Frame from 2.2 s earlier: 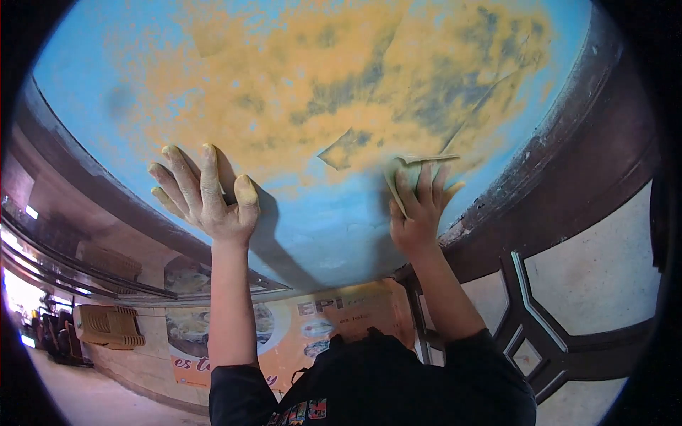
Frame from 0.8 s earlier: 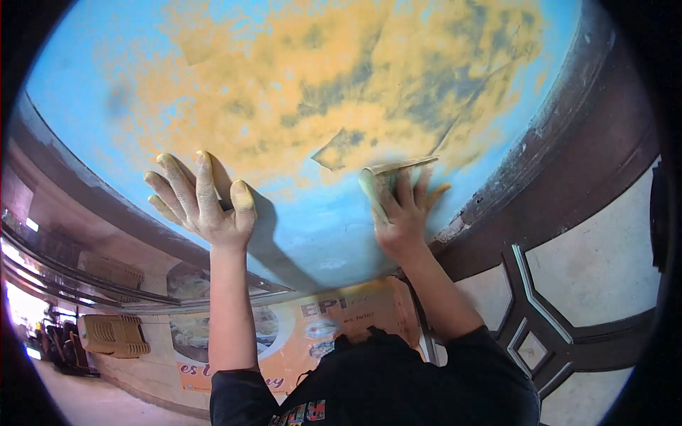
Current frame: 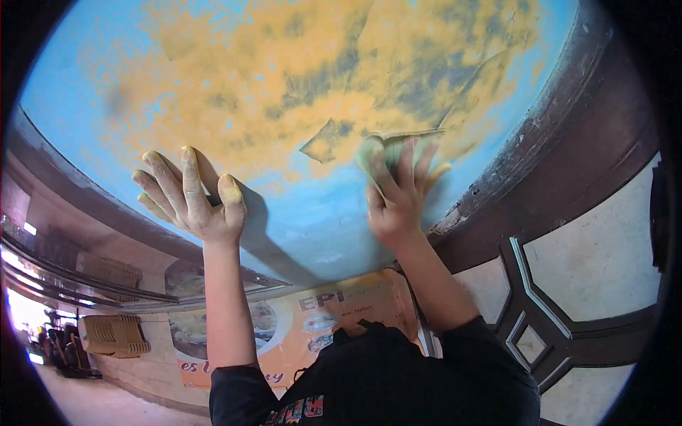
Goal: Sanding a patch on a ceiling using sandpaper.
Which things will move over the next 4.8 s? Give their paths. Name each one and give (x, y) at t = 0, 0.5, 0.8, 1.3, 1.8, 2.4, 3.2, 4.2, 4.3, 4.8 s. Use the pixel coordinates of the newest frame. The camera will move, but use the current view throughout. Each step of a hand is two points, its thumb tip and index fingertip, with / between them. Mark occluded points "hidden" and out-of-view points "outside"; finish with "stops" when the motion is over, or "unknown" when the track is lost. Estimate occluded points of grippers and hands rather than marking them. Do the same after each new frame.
folded green sandpaper sheet: (394, 158) (397, 143) (398, 142) (462, 123) (469, 149) (475, 154) (465, 173) (481, 124) (509, 57) (449, 181)
right hand: (369, 183)/(368, 152) (374, 175)/(375, 144) (379, 171)/(379, 139) (440, 155)/(452, 122) (454, 161)/(462, 130) (459, 163)/(467, 137) (448, 182)/(459, 156) (462, 141)/(473, 111) (486, 90)/(500, 54) (432, 188)/(441, 164)

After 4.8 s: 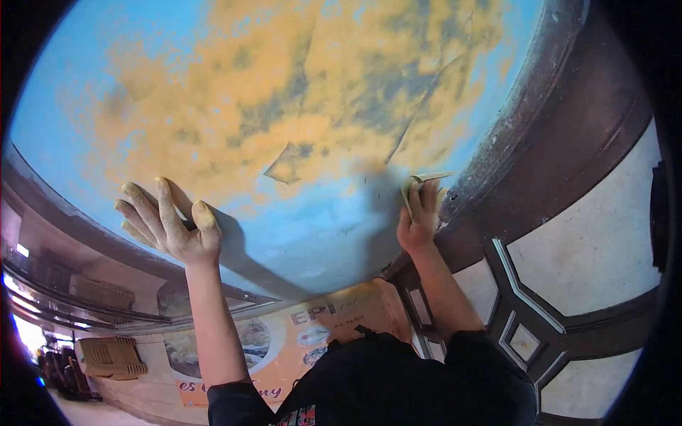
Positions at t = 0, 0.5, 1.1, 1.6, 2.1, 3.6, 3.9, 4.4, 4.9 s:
folded green sandpaper sheet: (421, 192) (470, 75) (484, 61) (464, 127) (427, 176) (431, 170) (496, 33) (468, 85) (429, 178)
right hand: (404, 201)/(411, 176) (446, 103)/(456, 66) (458, 98)/(468, 59) (438, 145)/(453, 113) (410, 192)/(424, 166) (415, 184)/(427, 157) (467, 72)/(475, 32) (454, 116)/(460, 79) (419, 188)/(423, 162)

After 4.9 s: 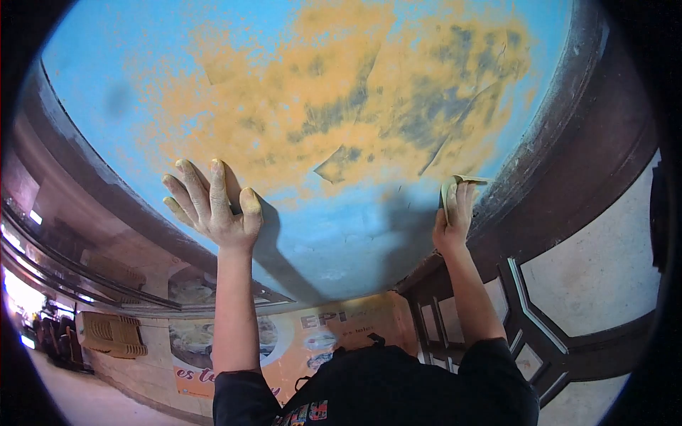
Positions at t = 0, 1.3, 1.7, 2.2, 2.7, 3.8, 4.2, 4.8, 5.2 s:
folded green sandpaper sheet: (456, 192) (413, 190) (416, 30) (392, 166) (380, 197) (313, 55) (333, 218) (322, 206) (306, 89)
right hand: (446, 200)/(452, 177) (391, 187)/(400, 157) (380, 84)/(393, 12) (367, 186)/(368, 156) (355, 212)/(353, 183) (300, 120)/(282, 39) (326, 235)/(314, 207) (317, 224)/(296, 192) (300, 154)/(272, 98)

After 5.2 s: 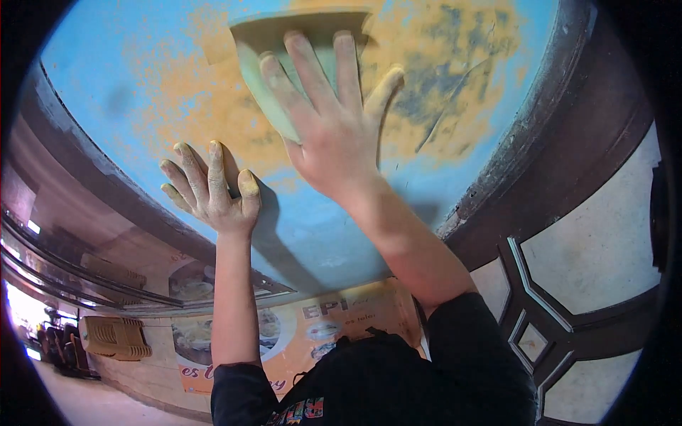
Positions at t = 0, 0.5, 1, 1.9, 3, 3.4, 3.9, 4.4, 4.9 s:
folded green sandpaper sheet: (298, 66) (300, 126) (289, 85) (338, 77) (316, 54) (338, 61) (301, 119) (344, 119) (331, 157)
right hand: (295, 128)/(266, 73) (298, 155)/(263, 114) (295, 144)/(262, 94) (318, 126)/(299, 71) (308, 113)/(289, 68) (320, 119)/(302, 71) (299, 159)/(270, 117) (337, 156)/(320, 117) (320, 192)/(307, 158)

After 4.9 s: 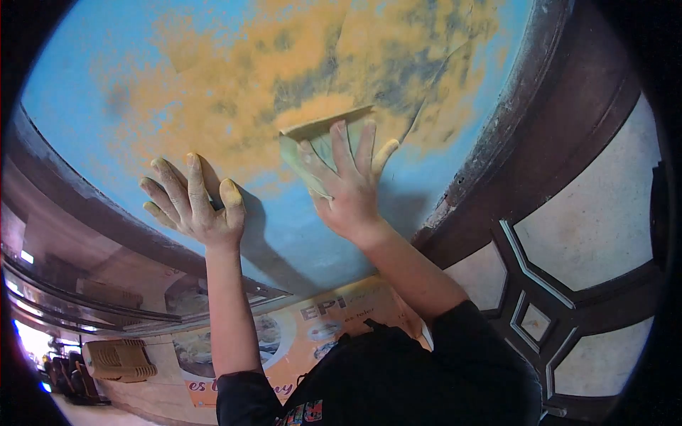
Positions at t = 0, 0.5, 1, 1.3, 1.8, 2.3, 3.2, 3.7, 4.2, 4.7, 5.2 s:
folded green sandpaper sheet: (322, 147) (275, 117) (228, 122) (206, 103) (220, 103) (223, 101) (213, 99) (208, 97) (220, 107) (232, 162) (208, 170)
left hand: (227, 178)/(193, 150) (223, 171)/(195, 143) (226, 201)/(178, 158) (265, 151)/(228, 91) (254, 135)/(217, 74) (245, 122)/(214, 65) unknown
right hand: (313, 184)/(298, 149) (279, 176)/(255, 127) (242, 169)/(213, 128) (221, 182)/(192, 132) (435, 102)/(444, 68) (466, 94)/(474, 62) (445, 86)/(461, 49) unknown

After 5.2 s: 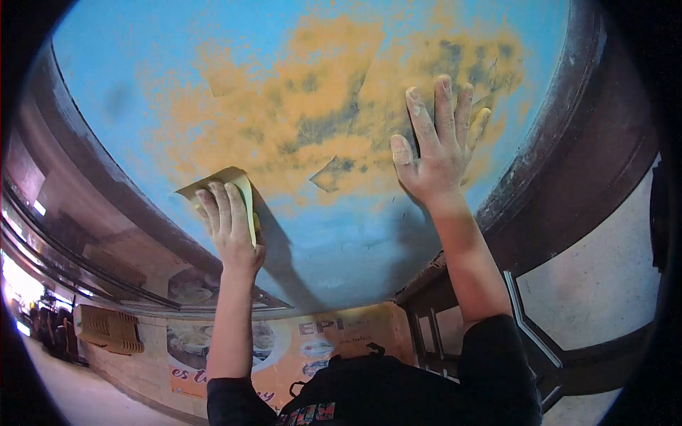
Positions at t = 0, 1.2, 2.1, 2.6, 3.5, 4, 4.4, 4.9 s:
folded green sandpaper sheet: (224, 200) (173, 166) (154, 150) (160, 149) (124, 116) (118, 120) (106, 116) (122, 114)
left hand: (241, 204)/(221, 173) (208, 186)/(186, 154) (185, 172)/(167, 135) (190, 182)/(169, 140) (161, 143)/(145, 103) (153, 148)/(132, 108) (155, 140)/(130, 104) (159, 141)/(136, 103)
right hand: (397, 134)/(405, 91) (401, 137)/(408, 96) (388, 144)/(395, 101) (385, 138)/(390, 96) (385, 131)/(390, 89) (382, 130)/(388, 86) (385, 128)/(390, 87) (382, 131)/(397, 87)

